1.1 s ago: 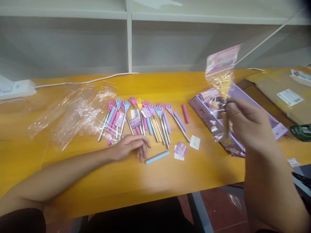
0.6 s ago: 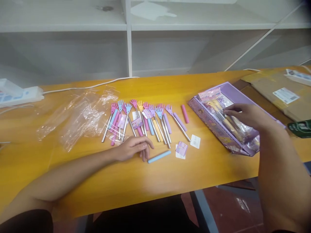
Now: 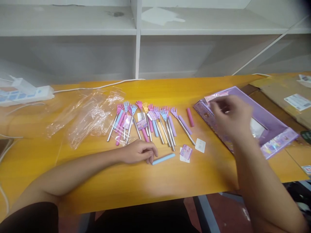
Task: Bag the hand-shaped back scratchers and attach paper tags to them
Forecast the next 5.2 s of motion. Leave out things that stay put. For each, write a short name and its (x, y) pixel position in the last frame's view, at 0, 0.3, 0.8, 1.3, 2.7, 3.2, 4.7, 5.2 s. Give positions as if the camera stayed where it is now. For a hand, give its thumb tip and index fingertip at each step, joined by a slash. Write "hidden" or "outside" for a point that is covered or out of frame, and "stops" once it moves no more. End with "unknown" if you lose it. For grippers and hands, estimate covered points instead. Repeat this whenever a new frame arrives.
purple back scratcher: (183, 127) (183, 127) (183, 127) (180, 122) (164, 137) (156, 131) (164, 133) (172, 138)
purple handle grip: (185, 125) (185, 125) (185, 125) (185, 125) (185, 125) (186, 119) (165, 139) (158, 147)
left hand: (152, 153)/(156, 158) (151, 154)/(155, 159) (151, 154)/(155, 160) (151, 155)/(156, 161) (158, 158)/(156, 161) (157, 150)/(150, 154) (158, 156)/(152, 160) (159, 163)/(152, 163)
right hand: (212, 104)/(209, 104) (171, 118)/(172, 123) (190, 114)/(194, 119) (178, 123)/(184, 124) (164, 132)/(163, 138) (185, 117)/(186, 117) (166, 142)/(161, 140) (168, 145)/(164, 148)

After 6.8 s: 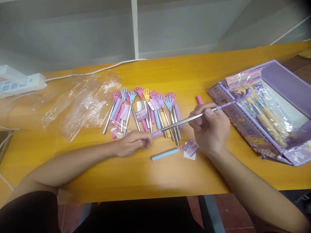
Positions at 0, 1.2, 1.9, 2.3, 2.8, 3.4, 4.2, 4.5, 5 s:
purple back scratcher: (203, 115) (188, 120) (185, 127) (185, 131) (193, 114) (195, 116) (184, 124) (182, 122) (180, 132)
left hand: (143, 143)/(144, 150) (150, 145)/(153, 154) (151, 149)/(149, 163) (152, 150)/(148, 164) (153, 148)/(155, 156) (145, 143)/(145, 156) (145, 144)/(146, 156) (145, 145)/(147, 156) (145, 148)/(149, 160)
right hand: (202, 107)/(196, 115) (187, 115)/(178, 122) (176, 130)/(163, 136) (174, 134)/(161, 141) (191, 111)/(181, 120) (187, 116)/(176, 126) (175, 124)/(162, 131) (214, 99)/(199, 103) (198, 112)/(197, 122)

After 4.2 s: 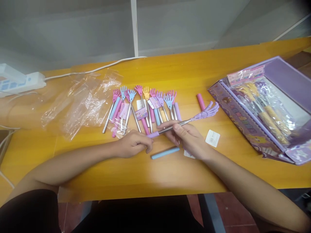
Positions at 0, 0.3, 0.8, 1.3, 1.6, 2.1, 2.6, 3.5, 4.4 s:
purple back scratcher: (185, 122) (184, 120) (181, 130) (175, 135) (172, 137) (169, 140) (166, 141) (165, 136) (167, 137)
purple handle grip: (152, 136) (152, 135) (153, 139) (151, 142) (151, 143) (151, 144) (151, 144) (152, 141) (157, 148)
left hand: (146, 143)/(146, 155) (145, 143)/(147, 154) (146, 146)/(149, 159) (143, 147)/(149, 160) (144, 148)/(149, 161) (147, 150)/(150, 161) (147, 150)/(151, 162) (147, 148)/(153, 158) (152, 162)/(161, 161)
right hand: (176, 122)/(163, 129) (216, 96)/(201, 100) (200, 110)/(198, 120) (191, 118)/(190, 126) (188, 123)/(185, 129) (185, 127)/(181, 134) (183, 129)/(179, 136) (182, 120)/(179, 120) (177, 122)/(171, 132)

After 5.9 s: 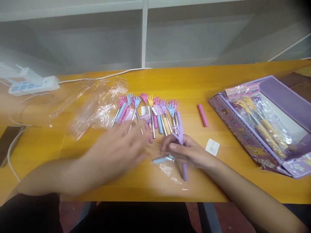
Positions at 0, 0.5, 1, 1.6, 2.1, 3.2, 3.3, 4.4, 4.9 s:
purple back scratcher: (181, 151) (186, 147) (195, 143) (185, 150) (179, 149) (179, 149) (178, 149) (168, 143) (168, 143)
purple handle grip: (184, 170) (183, 167) (182, 157) (184, 166) (185, 166) (186, 164) (186, 164) hidden hidden
clear plastic bag: (170, 170) (189, 162) (191, 147) (158, 141) (153, 134) (145, 127) (145, 127) (139, 125) (140, 126)
right hand: (169, 146)/(163, 152) (177, 133)/(182, 144) (198, 124)/(199, 139) (172, 149)/(166, 149) (168, 142)/(159, 139) (167, 136)/(159, 139) (167, 137)/(158, 140) (164, 141)/(165, 142) (164, 141)/(163, 141)

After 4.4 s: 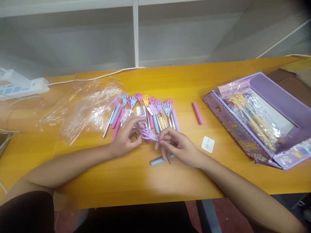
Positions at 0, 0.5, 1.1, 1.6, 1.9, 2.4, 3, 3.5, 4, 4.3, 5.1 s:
purple back scratcher: (164, 144) (164, 143) (168, 142) (165, 143) (165, 143) (167, 142) (168, 143) (176, 144) (170, 144) stops
clear plastic bag: (135, 126) (135, 127) (147, 136) (150, 141) (150, 142) (153, 147) (155, 145) (157, 146) (150, 145) (149, 144) (146, 142)
left hand: (141, 135)/(146, 120) (143, 137)/(149, 121) (150, 152)/(158, 133) (154, 157)/(162, 134) (151, 152)/(161, 133) (148, 146)/(159, 130) (148, 148)/(158, 131) (148, 161)/(154, 123) (149, 167)/(154, 139) (151, 164)/(155, 138) (152, 164)/(158, 137)
right hand: (159, 142)/(161, 142) (160, 141)/(159, 141) (155, 144)/(157, 130) (152, 147)/(157, 142) (153, 143)/(155, 139) (155, 143)/(158, 144) (153, 141)/(157, 141) (160, 146)/(165, 144) (156, 145)/(155, 147) (154, 147)/(158, 147) (153, 154)/(155, 142)

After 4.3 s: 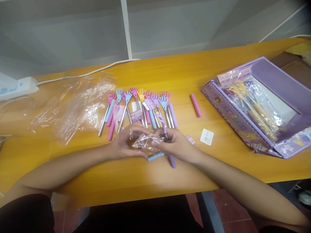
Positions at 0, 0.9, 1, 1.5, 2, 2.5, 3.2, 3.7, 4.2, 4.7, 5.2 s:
purple back scratcher: (167, 140) (166, 140) (166, 139) (190, 122) (174, 124) (171, 125) (166, 130) (161, 133) (158, 139) (148, 126) (138, 133)
purple handle grip: (172, 159) (171, 159) (171, 160) (183, 138) hidden hidden hidden hidden hidden (162, 131) (153, 139)
clear plastic bag: (144, 141) (142, 139) (142, 139) (131, 129) (128, 125) (128, 124) (132, 126) (133, 127) (133, 132) (127, 121) (129, 129)
left hand: (148, 161)/(150, 135) (148, 161)/(153, 133) (148, 161)/(153, 133) (142, 145)/(139, 124) (139, 137)/(134, 117) (137, 135)/(130, 114) (143, 138)/(137, 119) (145, 138)/(142, 118) (146, 140)/(147, 130) (138, 126)/(133, 115) (144, 138)/(145, 126)
right hand: (149, 144)/(154, 143) (149, 151)/(151, 138) (149, 148)/(152, 137) (188, 117)/(172, 115) (168, 125)/(166, 122) (168, 125)/(165, 125) (164, 131)/(161, 130) (157, 135)/(155, 133) (153, 140)/(157, 140) (163, 135)/(161, 130) (155, 145)/(153, 141)

